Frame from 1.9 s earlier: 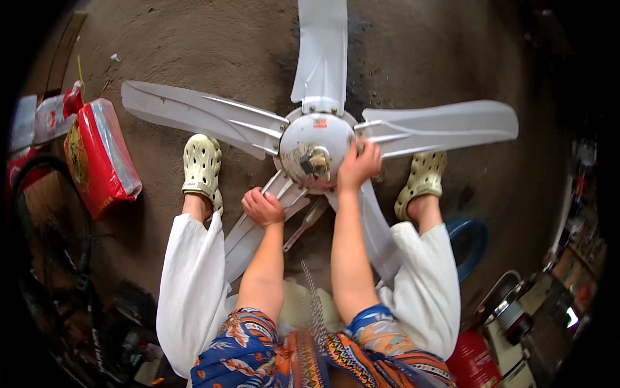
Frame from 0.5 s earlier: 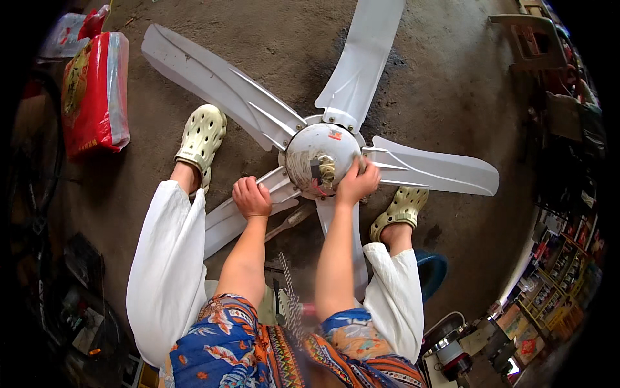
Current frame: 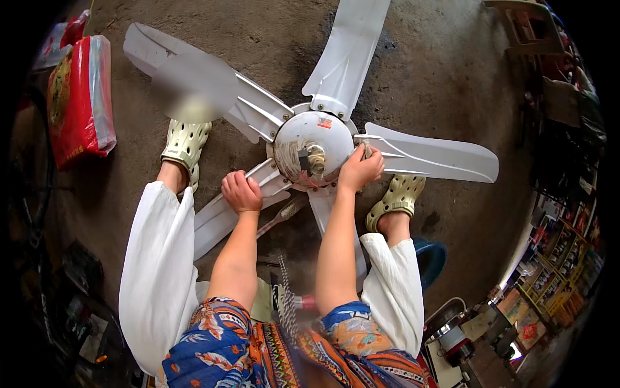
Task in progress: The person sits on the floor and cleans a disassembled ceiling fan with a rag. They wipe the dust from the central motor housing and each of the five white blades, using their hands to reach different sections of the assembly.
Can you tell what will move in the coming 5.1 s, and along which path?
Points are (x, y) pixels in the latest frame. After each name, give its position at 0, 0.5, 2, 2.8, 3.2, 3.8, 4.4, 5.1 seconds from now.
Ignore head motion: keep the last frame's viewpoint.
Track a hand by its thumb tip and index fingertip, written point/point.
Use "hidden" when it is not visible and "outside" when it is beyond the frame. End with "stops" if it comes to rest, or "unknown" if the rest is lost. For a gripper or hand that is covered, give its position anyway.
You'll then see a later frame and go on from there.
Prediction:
small dirty gray rag: (367, 149) hidden (382, 136) (374, 143) (373, 143) (378, 143) (380, 143) (371, 143)
right hand: (363, 144)/(370, 149) (379, 134)/(382, 130) (379, 127)/(386, 123) (381, 140)/(375, 131) (381, 142)/(374, 132) (381, 141)/(375, 131) (381, 141)/(376, 134) (376, 144)/(371, 134)

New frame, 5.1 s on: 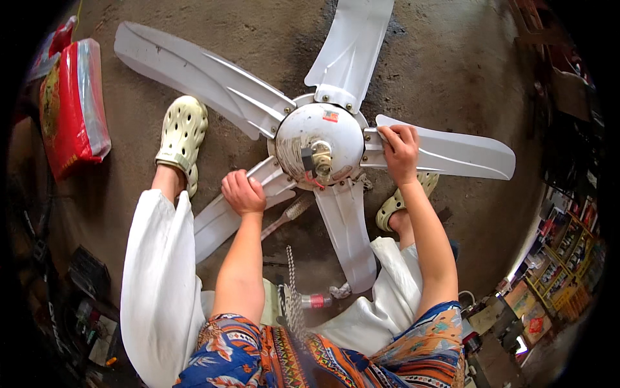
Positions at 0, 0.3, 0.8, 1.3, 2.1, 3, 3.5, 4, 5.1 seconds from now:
small dirty gray rag: (384, 139) (393, 136) (378, 137) (302, 237) (295, 254) (288, 248) (276, 242) (271, 240) (231, 257)
left hand: (253, 178)/(244, 172) (254, 178)/(245, 171) (258, 172)/(250, 172) (240, 182)/(226, 169) (216, 205)/(198, 188) (220, 216)/(202, 192) (249, 274)/(244, 264) outside (230, 253)/(232, 244)
right hand: (388, 140)/(383, 129) (397, 138)/(392, 126) (379, 147)/(380, 130) (307, 240)/(310, 229) (296, 254)/(298, 244) (292, 249)/(294, 240) (280, 243)/(281, 234) (274, 240)/(274, 230) (233, 279)/(244, 248)

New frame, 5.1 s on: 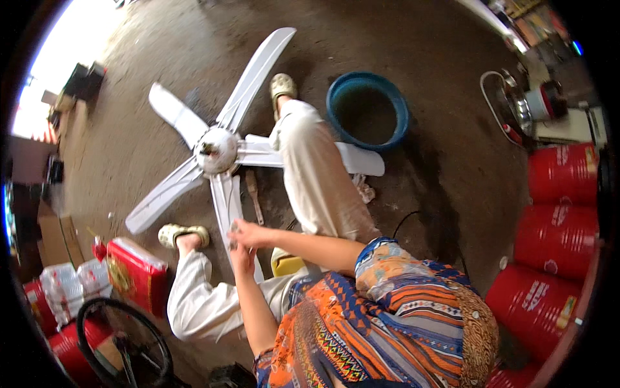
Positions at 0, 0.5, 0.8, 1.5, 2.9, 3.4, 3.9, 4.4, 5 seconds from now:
small dirty gray rag: (234, 234) (244, 244) (254, 236) (263, 229) (255, 246) (251, 247) (254, 240) (252, 240) (254, 251)
blue plastic basin: (367, 112) (367, 112) (367, 112) (367, 112) (367, 112) (391, 110) (404, 121) (413, 131) (410, 134)
left hand: (239, 236)/(241, 234) (250, 239)/(251, 240) (261, 236)/(260, 238) (270, 231)/(269, 230) (263, 247)/(262, 248) (259, 246)/(258, 246) (261, 241)/(260, 241) (261, 242)/(259, 242) (263, 245)/(262, 246)
right hand: (227, 232)/(231, 219) (352, 118)/(344, 121) (349, 131)/(345, 141) (367, 137)/(350, 138) (369, 122)/(358, 124) (376, 124)/(364, 121) (412, 154)/(404, 155) (434, 170)/(430, 171) (420, 179)/(413, 182)

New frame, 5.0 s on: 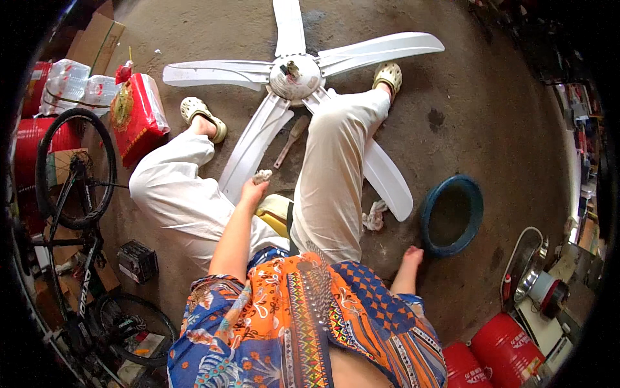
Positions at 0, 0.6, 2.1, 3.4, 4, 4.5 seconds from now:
white five-blade ceiling fan: (294, 77) (313, 71) (307, 71) (321, 74) (323, 62) (318, 60)
small dirty gray rag: (262, 177) (265, 175) (269, 172) (250, 165) (255, 152) (260, 149)
left hand: (273, 179)/(272, 179) (272, 179)/(272, 176) (274, 176)/(268, 177) (253, 170)/(250, 168) (257, 154)/(255, 156) (260, 156)/(259, 157)
right hand: (425, 250)/(419, 246) (420, 184)/(412, 180) (398, 197)/(396, 198) (290, 171)/(294, 171) (288, 174)/(294, 174) (303, 181)/(308, 179)

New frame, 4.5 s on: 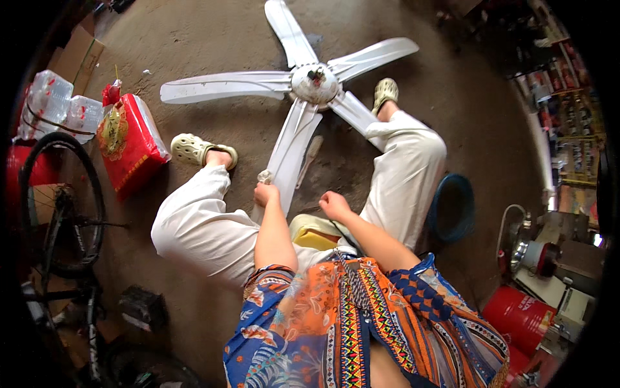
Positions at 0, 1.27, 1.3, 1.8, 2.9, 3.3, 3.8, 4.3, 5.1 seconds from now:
white five-blade ceiling fan: (315, 83) (322, 90) (323, 92) (320, 87) (328, 66) (321, 68) (330, 70) (317, 67) (323, 69)
small dirty gray rag: (264, 177) (291, 186) (287, 188) (274, 192) (292, 165) (291, 163) (302, 167) (341, 195) (309, 190)
left hand: (266, 184)/(264, 185) (290, 189)/(288, 189) (283, 191)/(284, 193) (270, 197)/(266, 203) (286, 171)/(283, 172) (289, 159)/(285, 161) (303, 172)/(303, 170) (337, 199)/(340, 196) (315, 195)/(311, 193)
right hand: (319, 202)/(322, 199) (318, 211)/(320, 207) (317, 213)/(320, 209) (319, 218)/(320, 216) (320, 212)/(322, 206) (316, 198)/(324, 195) (327, 186)/(320, 194) (364, 184)/(363, 187) (311, 187)/(312, 193)

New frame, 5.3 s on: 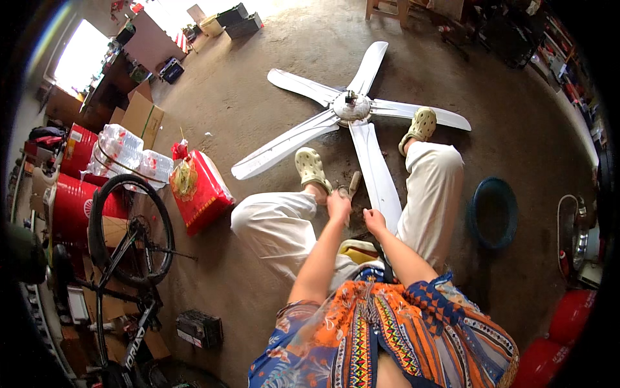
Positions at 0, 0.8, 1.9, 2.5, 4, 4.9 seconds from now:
white five-blade ceiling fan: (352, 107) (352, 90) (354, 92) (362, 87) (331, 94) (333, 85)
small dirty gray rag: (343, 192) (293, 199) (297, 217) hidden hidden hidden
left hand: (354, 193)/(351, 193) (286, 188)/(285, 191) (286, 213)/(290, 215) (318, 231)/(319, 231) (275, 223)/(280, 226) (280, 256)/(285, 259)
right hand: (369, 211)/(372, 215) (379, 192)/(399, 169) (400, 195)/(417, 168) (380, 202)/(398, 197) (394, 174)/(414, 154) (399, 170)/(417, 149)

